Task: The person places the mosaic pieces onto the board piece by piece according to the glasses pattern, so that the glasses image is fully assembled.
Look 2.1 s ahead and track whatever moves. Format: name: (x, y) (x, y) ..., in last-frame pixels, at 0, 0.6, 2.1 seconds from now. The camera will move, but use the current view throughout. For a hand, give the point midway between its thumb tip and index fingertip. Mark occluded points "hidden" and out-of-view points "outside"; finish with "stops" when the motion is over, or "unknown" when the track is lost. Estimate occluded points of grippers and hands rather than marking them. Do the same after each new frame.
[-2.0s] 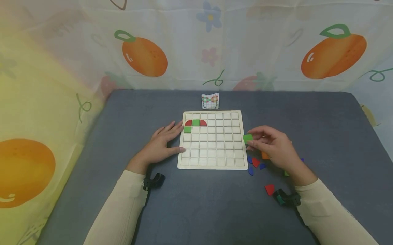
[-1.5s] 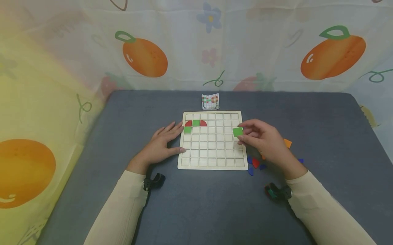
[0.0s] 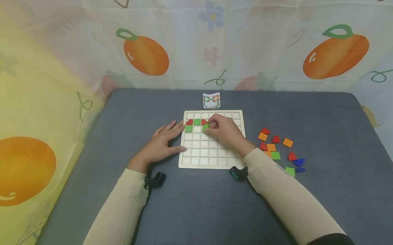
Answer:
right hand: (202, 128) (201, 128) (228, 115)

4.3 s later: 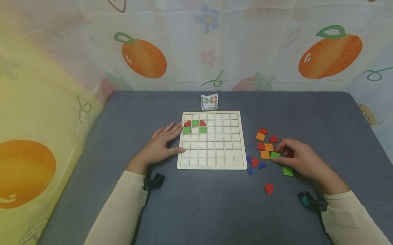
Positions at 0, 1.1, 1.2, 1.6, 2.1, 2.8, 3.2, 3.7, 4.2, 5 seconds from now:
green square tile: (275, 155) (267, 148) (266, 148) (256, 148) (242, 145) (215, 141) (204, 137) (197, 137) stops
right hand: (270, 156) (262, 149) (261, 149) (251, 149) (238, 147) (212, 143) (200, 139) (193, 138) (190, 137) (190, 135)

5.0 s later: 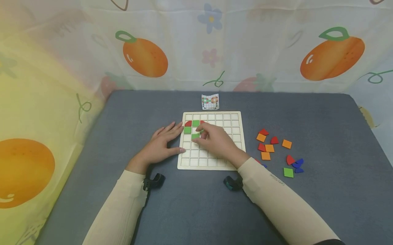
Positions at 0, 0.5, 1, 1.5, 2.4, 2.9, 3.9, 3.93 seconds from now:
right hand: (191, 135) (197, 131) (214, 128) (236, 127) (262, 121) (260, 129) stops

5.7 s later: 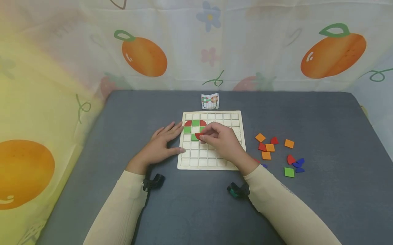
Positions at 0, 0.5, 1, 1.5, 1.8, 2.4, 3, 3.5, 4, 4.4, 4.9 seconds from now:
red quarter-circle tile: (199, 135) (188, 136) stops
right hand: (197, 136) (187, 136) (184, 135) (185, 135) (183, 133) (195, 125) (222, 120) (245, 119) (267, 118) (277, 122) (268, 137)

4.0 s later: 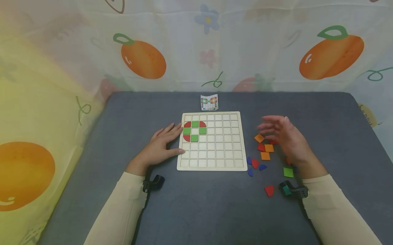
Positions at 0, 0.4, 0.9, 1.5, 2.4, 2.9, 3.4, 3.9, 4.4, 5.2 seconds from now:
red quarter-circle tile: (273, 142) (273, 142) (273, 142) (278, 137) (271, 135) (261, 135) (249, 137) (234, 136) (217, 137) (204, 138)
right hand: (266, 118) (275, 122) (267, 138) (270, 138) (266, 135) (257, 136) (245, 136) (231, 136) (214, 136) (200, 136)

